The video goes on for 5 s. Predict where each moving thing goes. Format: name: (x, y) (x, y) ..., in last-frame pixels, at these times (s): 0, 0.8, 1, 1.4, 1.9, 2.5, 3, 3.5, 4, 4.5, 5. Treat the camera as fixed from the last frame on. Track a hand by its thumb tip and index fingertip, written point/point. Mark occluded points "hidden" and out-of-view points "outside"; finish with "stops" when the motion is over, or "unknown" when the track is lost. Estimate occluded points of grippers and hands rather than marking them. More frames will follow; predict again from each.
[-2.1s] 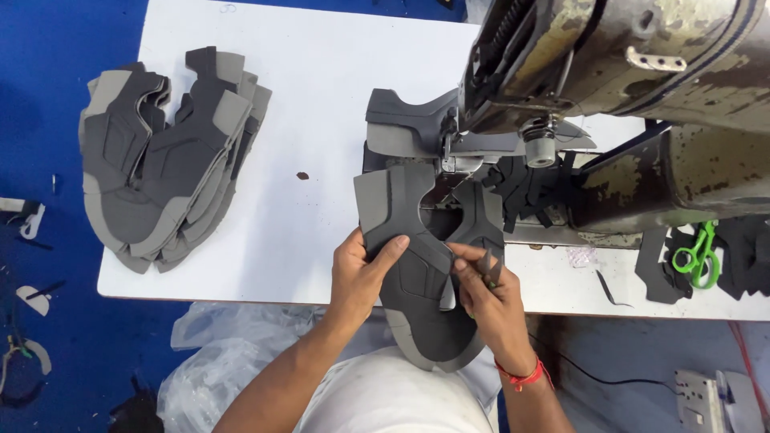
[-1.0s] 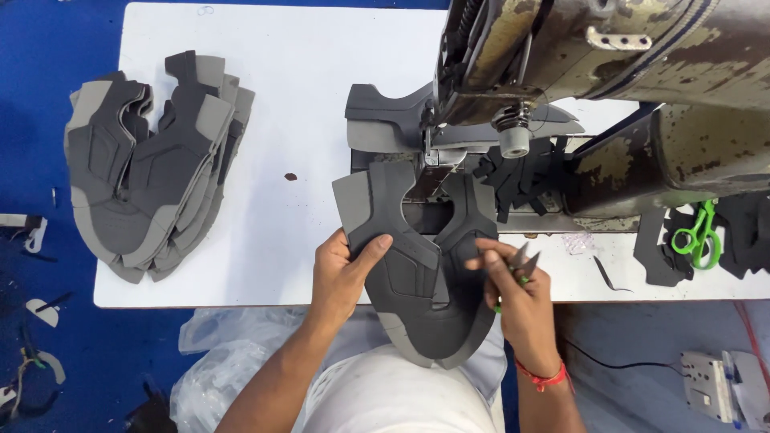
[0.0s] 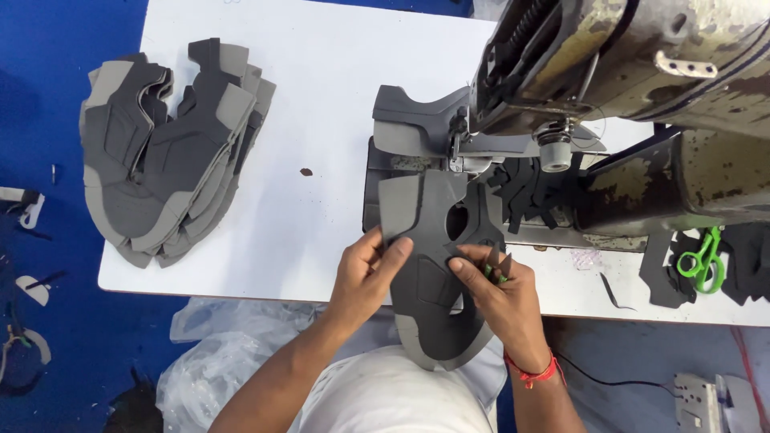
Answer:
black and grey shoe upper: (436, 274) (455, 278) (459, 282) (460, 288) (457, 289) (453, 280) (451, 274) (448, 261) (448, 248) stops
green-handled thread snips: (497, 269) (508, 314) (512, 320) (516, 327) (507, 322) (494, 311) (499, 310) (505, 298) (509, 290) (508, 283) (508, 273)
left hand: (409, 247)/(411, 247) (435, 255)/(439, 224) (446, 264)/(446, 246) (450, 254)/(439, 245) (444, 246)/(432, 242) (433, 236)/(420, 236) (436, 229)/(424, 219) (445, 203)/(437, 195) (445, 186)/(437, 173) (446, 180)/(440, 175) (451, 186)/(438, 158)
right hand: (455, 264)/(454, 254) (471, 297)/(476, 283) (474, 301)/(479, 287) (476, 308)/(482, 293) (470, 306)/(477, 292) (463, 300)/(470, 285) (465, 297)/(471, 284) (466, 283)/(472, 272) (470, 275)/(475, 264) (469, 269)/(473, 260) (469, 260)/(470, 254)

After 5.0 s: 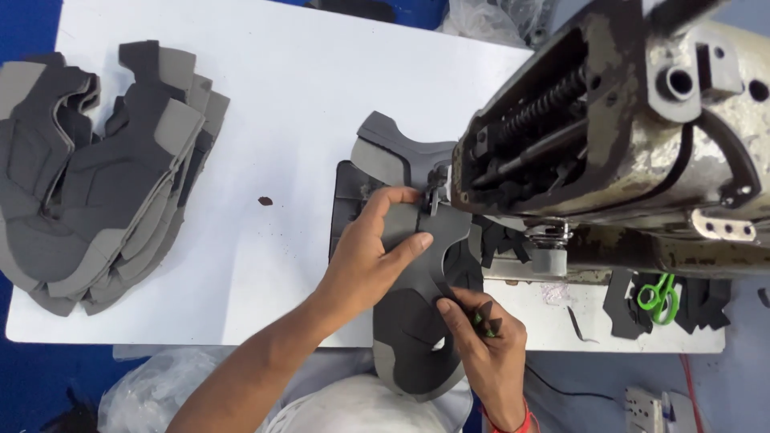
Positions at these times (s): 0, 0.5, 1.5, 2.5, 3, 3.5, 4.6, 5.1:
black and grey shoe upper: (421, 291) (423, 287) (413, 272) (383, 285) (384, 251) (401, 245) (455, 317) (455, 317)
black and grey shoe upper: (402, 153) (402, 153) (402, 153) (402, 153) (402, 153) hidden (399, 110) (308, 60)
green-handled thread snips: (485, 320) (495, 298) (485, 258) (488, 258) (483, 250) (498, 265) (437, 379) (412, 338)
left hand: (428, 236)/(414, 197) (428, 228)/(393, 164) (415, 180)/(427, 125) (430, 229)/(409, 186) (428, 218)/(418, 163) (412, 213)/(411, 169) (316, 150)/(321, 215) (299, 129)/(283, 79)
right hand: (445, 304)/(446, 295) (453, 287)/(455, 276) (445, 246)/(441, 256) (444, 250)/(453, 232) (438, 237)/(451, 220) (471, 243)/(479, 238) (417, 373)/(406, 356) (424, 389)/(405, 375)

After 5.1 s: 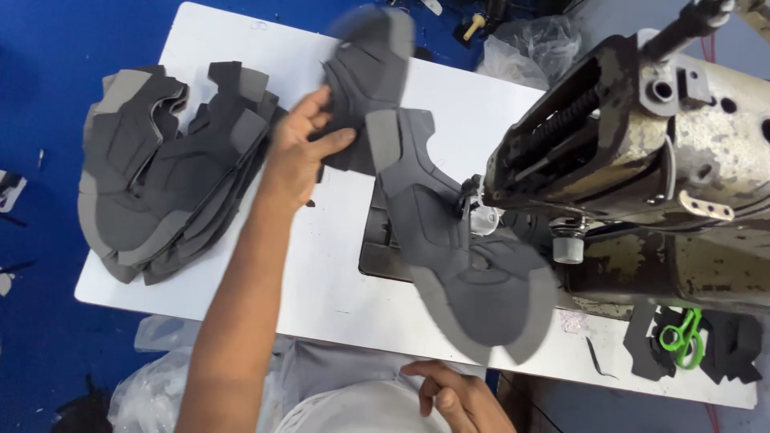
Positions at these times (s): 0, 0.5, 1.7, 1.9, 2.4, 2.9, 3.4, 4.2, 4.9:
black and grey shoe upper: (363, 84) (299, 115) (299, 118) (322, 121) (363, 217) (349, 291) (353, 303) (364, 341) (364, 355)
green-handled thread snips: (430, 321) (406, 234) (373, 226) (374, 221) (428, 281) (426, 284) (437, 318) (457, 316) (459, 332)
left hand: (351, 136)/(340, 97) (286, 219)/(268, 168) (270, 232)/(273, 181) (277, 245)/(280, 194) (235, 343)/(258, 324) (248, 265)/(223, 208) (240, 285)/(242, 260) (337, 365)/(343, 340) (335, 372)/(338, 355)
right hand: (435, 381)/(416, 371) (380, 237)/(411, 219) (351, 226)/(385, 215) (354, 219)/(386, 216) (478, 225)/(401, 237) (390, 303)/(389, 277) (406, 317)/(411, 307) (427, 330)/(432, 333) (426, 321)/(435, 311)

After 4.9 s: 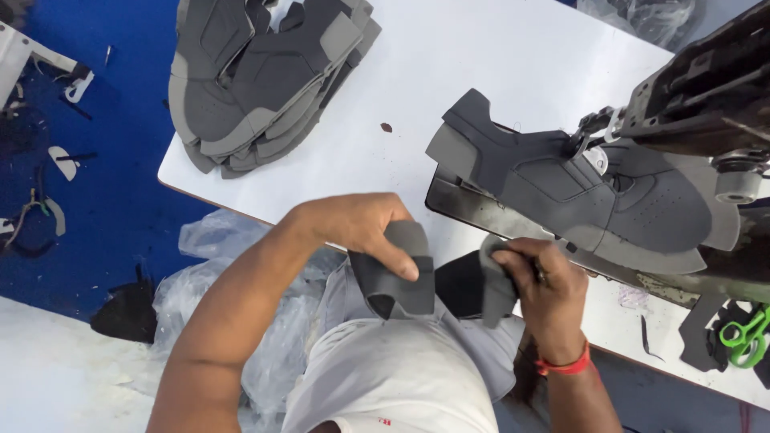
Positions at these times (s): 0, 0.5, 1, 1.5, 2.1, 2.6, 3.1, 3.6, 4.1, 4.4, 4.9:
black and grey shoe upper: (427, 279) (423, 276) (421, 275) (420, 273) (417, 285) (424, 269) (260, 145) (425, 93) (539, 58) stops
green-handled thread snips: (535, 269) (492, 283) (486, 279) (481, 278) (473, 295) (482, 296) (504, 305) (521, 312) (618, 254) (613, 244) (621, 223)
left hand: (409, 280)/(407, 270) (412, 280)/(402, 269) (411, 278)/(404, 268) (411, 276)/(405, 266) (403, 292)/(398, 279) (404, 292)/(401, 269) (383, 160)/(371, 125) (505, 23)/outside (551, 220)/(539, 181) (552, 218)/(535, 171) (563, 195)/(549, 148)
right hand: (499, 254)/(512, 245) (471, 253)/(487, 248) (465, 250)/(481, 241) (464, 248)/(479, 239) (455, 263)/(470, 251) (460, 259)/(481, 246) (531, 253)/(516, 251) (490, 294)/(497, 282) (585, 235)/(610, 205) (570, 224)/(593, 194) (579, 204)/(596, 188)

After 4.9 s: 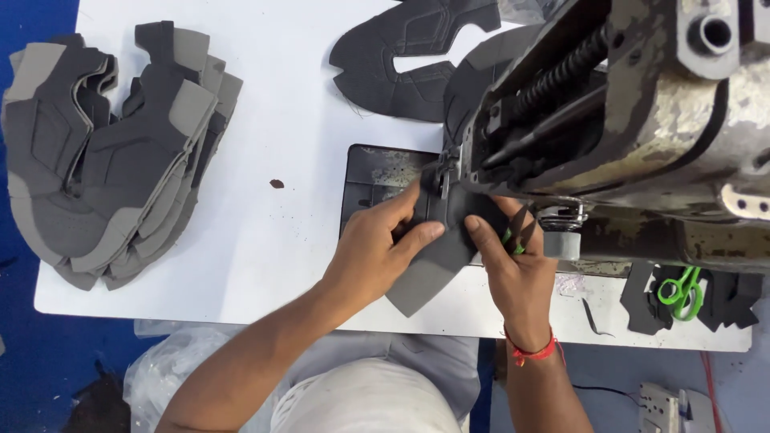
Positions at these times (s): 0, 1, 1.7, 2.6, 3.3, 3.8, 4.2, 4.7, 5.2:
black and grey shoe upper: (460, 210) (460, 188) (453, 185) (448, 186) (444, 171) (427, 127) (412, 145) (402, 159) (402, 159)
green-handled thread snips: (519, 235) (534, 230) (511, 220) (501, 236) (520, 246) (525, 260) (545, 247) (565, 233) (528, 348)
left hand: (442, 230)/(424, 175) (449, 205)/(446, 169) (427, 208)/(432, 152) (435, 212)/(432, 145) (444, 195)/(442, 154) (427, 185)/(440, 146) (433, 197)/(420, 153) (405, 299)/(406, 275) (426, 291)/(437, 284)
right hand: (473, 224)/(489, 199) (493, 204)/(499, 224) (464, 219)/(474, 223) (460, 215)/(480, 203) (489, 218)/(496, 203) (492, 237)/(492, 223) (535, 232)/(541, 222) (538, 224)/(552, 213) (505, 316)/(508, 299)

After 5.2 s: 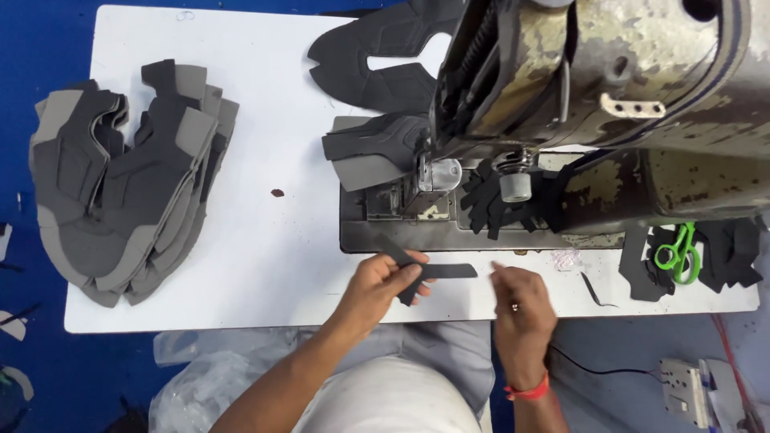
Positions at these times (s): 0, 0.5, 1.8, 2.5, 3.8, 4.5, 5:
black and grey shoe upper: (114, 186) (114, 186) (154, 250) (417, 282) (399, 281) (398, 285) (395, 285)
green-handled thread snips: (515, 307) (453, 307) (382, 334) (614, 354) (460, 291) (457, 290) (453, 292)
black Y-shaped trim strip: (421, 271) (388, 299) (333, 332) (598, 285) (382, 253) stops
left hand: (415, 267)/(426, 261) (375, 288)/(379, 284) (130, 304)/(126, 269) (386, 280)/(381, 249) (362, 267)/(364, 254) (365, 267)/(365, 257) (376, 272)/(373, 255)
right hand: (491, 281)/(491, 264) (425, 307)/(418, 297) (358, 347)/(353, 331) (586, 317)/(589, 308) (430, 288)/(421, 268) (418, 291)/(416, 270) (414, 294)/(416, 273)

